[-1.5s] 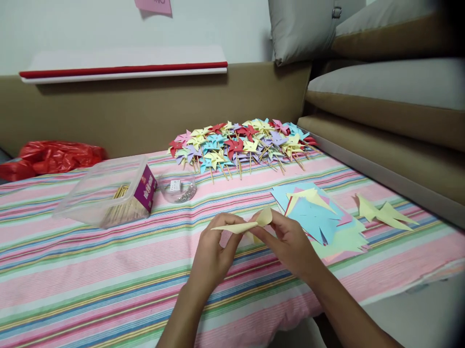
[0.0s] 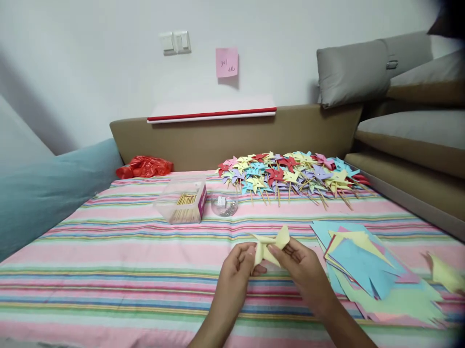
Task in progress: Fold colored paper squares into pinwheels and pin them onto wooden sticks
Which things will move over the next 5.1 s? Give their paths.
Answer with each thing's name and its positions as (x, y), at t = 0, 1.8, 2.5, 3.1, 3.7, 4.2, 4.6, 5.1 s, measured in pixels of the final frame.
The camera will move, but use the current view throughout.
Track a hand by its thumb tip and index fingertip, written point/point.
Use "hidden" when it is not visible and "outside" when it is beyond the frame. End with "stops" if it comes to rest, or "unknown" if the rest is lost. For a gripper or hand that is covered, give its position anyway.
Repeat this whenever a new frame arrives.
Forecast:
yellow paper pinwheel: (267, 246) (270, 213) (270, 219) (253, 261) (244, 259) (243, 255) (241, 254) (247, 263)
wooden stick: hidden hidden (225, 228) (242, 243) (243, 246) (241, 246) (240, 248) (239, 253)
right hand: (270, 246)/(266, 242) (274, 209)/(270, 206) (270, 217)/(267, 221) (250, 250)/(252, 246) (248, 247)/(246, 244) (247, 242)/(247, 243) (246, 244)/(246, 242) (247, 250)/(249, 248)

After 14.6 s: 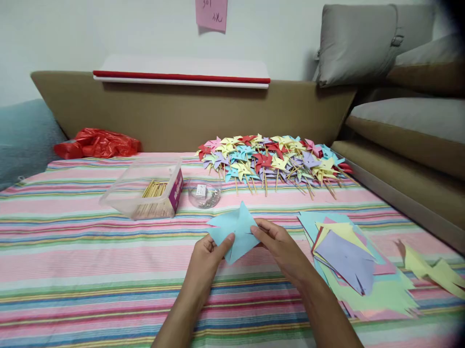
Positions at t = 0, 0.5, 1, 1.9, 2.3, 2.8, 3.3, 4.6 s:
blue paper square: (235, 231) (222, 222) (229, 222) (232, 222) (231, 222) (229, 222) (245, 239) (238, 230)
left hand: (235, 235)/(239, 235) (226, 231)/(229, 232) (235, 236)/(237, 238) (235, 234)/(236, 235) (232, 233)/(232, 236) (230, 232)/(229, 233) (243, 242)/(235, 225) (239, 234)/(234, 240)
right hand: (251, 226)/(241, 223) (235, 242)/(232, 237) (240, 230)/(243, 232) (238, 229)/(240, 236) (237, 230)/(239, 235) (236, 231)/(246, 226) (245, 236)/(253, 210) (243, 226)/(243, 225)

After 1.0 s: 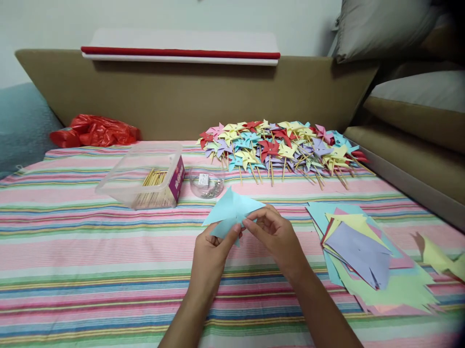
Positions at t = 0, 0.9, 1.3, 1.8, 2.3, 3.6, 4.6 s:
blue paper square: (232, 212) (236, 211) (235, 212) (233, 211) (250, 230) (243, 220) (235, 214)
left hand: (239, 226)/(241, 229) (239, 225)/(240, 225) (236, 223)/(236, 227) (234, 223)/(233, 223) (248, 233)/(239, 215) (243, 224)/(238, 231) (235, 221)/(232, 229)
right hand: (245, 221)/(248, 223) (242, 220)/(245, 226) (241, 221)/(243, 225) (241, 222)/(251, 216) (250, 227)/(258, 200) (248, 216)/(248, 215) (247, 223)/(246, 224)

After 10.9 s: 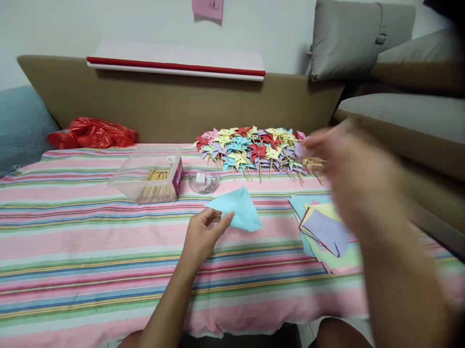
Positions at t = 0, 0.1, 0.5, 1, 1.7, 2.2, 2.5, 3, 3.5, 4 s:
blue paper square: (237, 209) (239, 212) (243, 219) (245, 210) (253, 204) (233, 206) (222, 204) (236, 206) (241, 206) (241, 206)
left hand: (234, 214)/(222, 226) (233, 216)/(219, 228) (239, 219)/(227, 229) (228, 205)/(237, 207) (244, 214)/(240, 210) (227, 206)/(226, 212) (219, 204)/(218, 211) (232, 209)/(226, 221) (236, 212)/(231, 221) (239, 213)/(235, 220)

